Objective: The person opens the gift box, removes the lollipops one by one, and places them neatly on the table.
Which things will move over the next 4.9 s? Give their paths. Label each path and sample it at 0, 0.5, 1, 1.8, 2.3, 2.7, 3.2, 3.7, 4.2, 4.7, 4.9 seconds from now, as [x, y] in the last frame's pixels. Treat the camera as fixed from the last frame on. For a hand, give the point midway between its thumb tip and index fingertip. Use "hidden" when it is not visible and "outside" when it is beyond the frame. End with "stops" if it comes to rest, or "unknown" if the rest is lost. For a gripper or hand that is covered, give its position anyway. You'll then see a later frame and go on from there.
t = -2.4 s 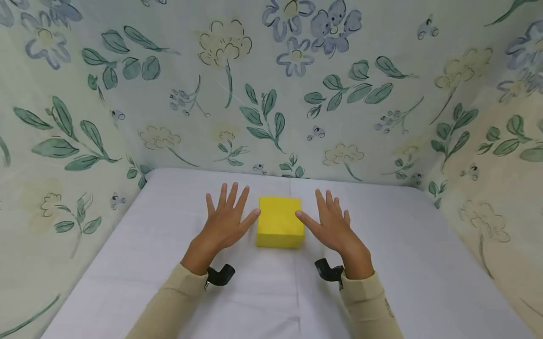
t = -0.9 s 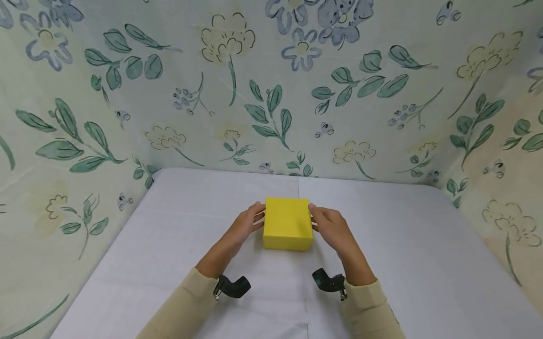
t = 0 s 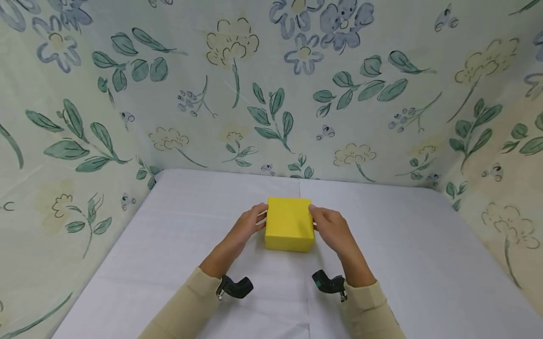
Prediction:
yellow box lid: [289, 218] [290, 214] [283, 209] [254, 202] [248, 200] [243, 199] [234, 204] [225, 207] [222, 209] stops
left hand: [271, 204] [270, 199] [262, 193] [231, 178] [226, 177] [220, 179] [214, 187] [203, 201] [198, 215] [197, 219] [197, 220]
right hand: [315, 207] [317, 203] [313, 197] [285, 183] [277, 185] [273, 186] [259, 196] [249, 205] [241, 216] [239, 221] [239, 222]

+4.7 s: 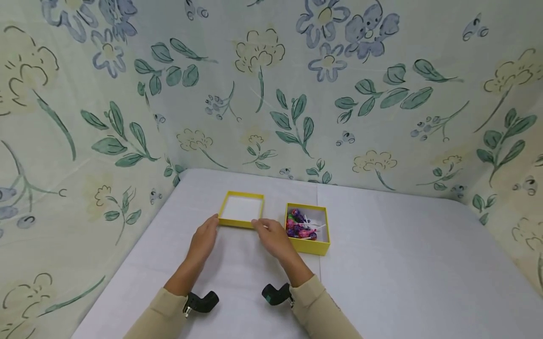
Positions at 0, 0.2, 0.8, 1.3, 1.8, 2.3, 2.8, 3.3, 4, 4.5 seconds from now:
left hand: [219, 217] [219, 217] [218, 219] [225, 210] [253, 202] [281, 201] [290, 208] stops
right hand: [259, 220] [258, 221] [258, 222] [264, 213] [290, 200] [300, 202] [303, 203] [302, 206] [300, 213] [299, 214]

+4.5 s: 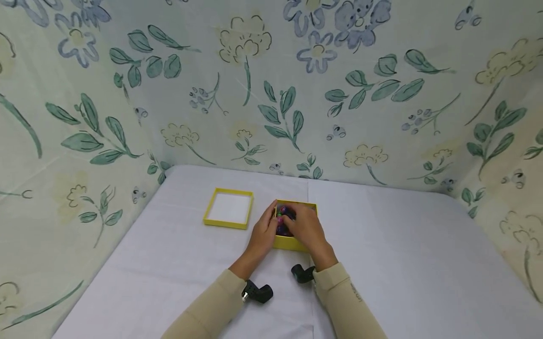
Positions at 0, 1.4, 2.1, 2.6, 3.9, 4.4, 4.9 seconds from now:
purple lollipop: [283, 210] [281, 210] [286, 208] [297, 202] [335, 210] [340, 218] [339, 221]
right hand: [289, 211] [287, 213] [288, 209] [300, 201] [338, 210] [344, 217] [343, 221]

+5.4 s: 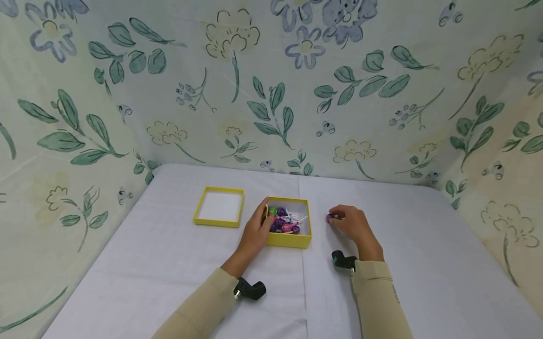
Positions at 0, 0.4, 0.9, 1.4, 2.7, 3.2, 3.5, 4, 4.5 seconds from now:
right hand: [334, 217] [333, 216] [333, 209] [323, 205] [283, 213] [274, 213] [273, 215] stops

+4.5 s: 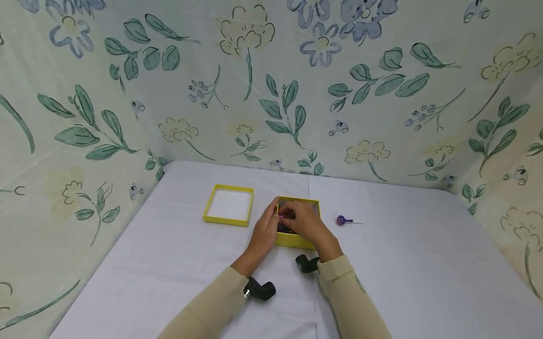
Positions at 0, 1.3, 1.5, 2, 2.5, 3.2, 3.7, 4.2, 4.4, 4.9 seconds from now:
pink lollipop: [283, 216] [286, 209] [289, 206] [300, 203] [321, 205] [339, 216] [344, 222] [343, 227] stops
right hand: [284, 218] [288, 208] [292, 206] [302, 204] [324, 206] [343, 218] [349, 224] [346, 229] stops

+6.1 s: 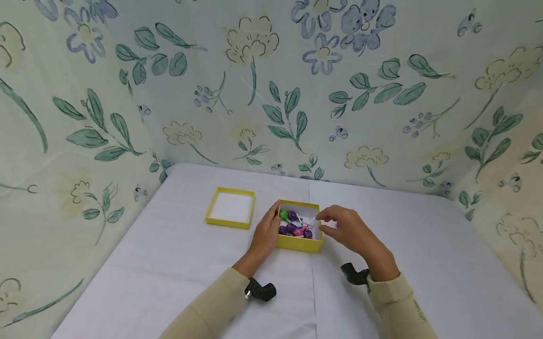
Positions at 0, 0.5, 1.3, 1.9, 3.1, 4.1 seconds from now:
pink lollipop: [299, 232] [299, 232] [297, 232] [299, 231] [297, 224] [334, 223]
right hand: [321, 226] [309, 227] [300, 234] [302, 235] [300, 227] [336, 226]

